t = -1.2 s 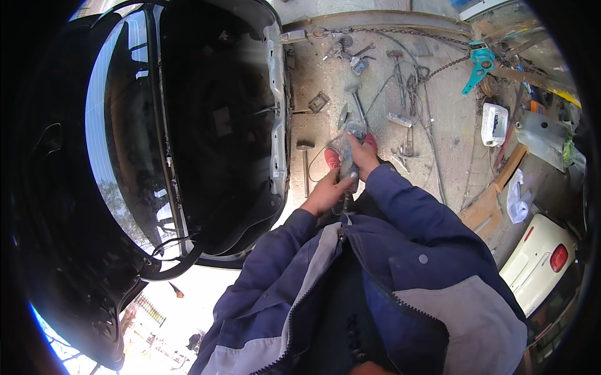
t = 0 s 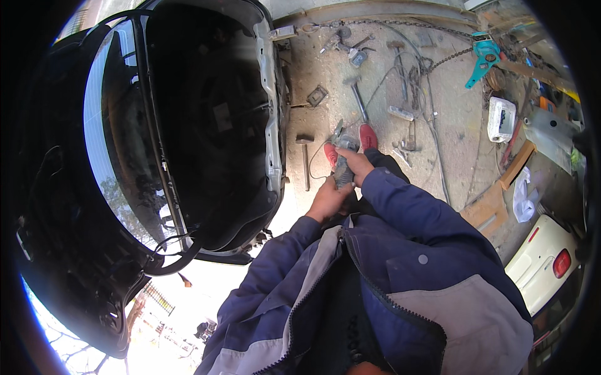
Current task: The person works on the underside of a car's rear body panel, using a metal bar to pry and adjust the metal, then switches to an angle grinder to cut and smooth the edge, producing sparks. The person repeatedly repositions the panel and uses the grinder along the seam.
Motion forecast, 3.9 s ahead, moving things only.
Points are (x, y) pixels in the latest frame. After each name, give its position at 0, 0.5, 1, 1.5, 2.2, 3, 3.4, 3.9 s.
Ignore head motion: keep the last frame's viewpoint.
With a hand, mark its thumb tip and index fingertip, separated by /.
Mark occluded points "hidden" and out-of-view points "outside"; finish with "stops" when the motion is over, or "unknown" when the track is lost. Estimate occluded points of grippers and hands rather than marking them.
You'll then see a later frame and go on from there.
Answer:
corded angle grinder: (345, 161) (364, 164) (373, 141) (365, 120) (370, 123) (366, 135) stops
silver metal-handled body hammer: (358, 97) (358, 97) (358, 97) (358, 97) (358, 97) (358, 95) (355, 100) (347, 104)
left hand: (351, 184)/(342, 187) (317, 172)/(309, 167) (280, 140)/(262, 135) (280, 139)/(261, 132) (276, 132)/(260, 130) stops
right hand: (339, 148)/(337, 153) (367, 152)/(365, 157) (385, 142)/(384, 147) (378, 124)/(376, 129) (381, 117)/(375, 119) (358, 102)/(362, 95) (357, 101)/(359, 100) (346, 96)/(346, 100)

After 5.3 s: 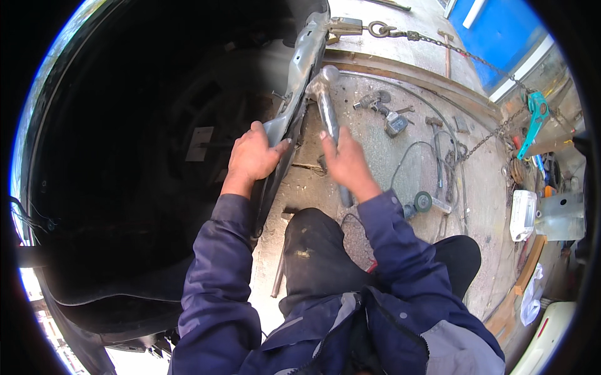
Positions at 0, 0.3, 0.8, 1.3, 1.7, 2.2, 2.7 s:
silver metal-handled body hammer: (332, 127) (371, 122) (380, 149) (373, 156) (340, 162) (336, 164) (334, 161)
right hand: (325, 134)/(335, 143) (353, 134)/(352, 139) (389, 143)/(371, 149) (383, 142)/(367, 154) (343, 147)/(331, 162) (336, 150)/(326, 167) (331, 150)/(324, 166)

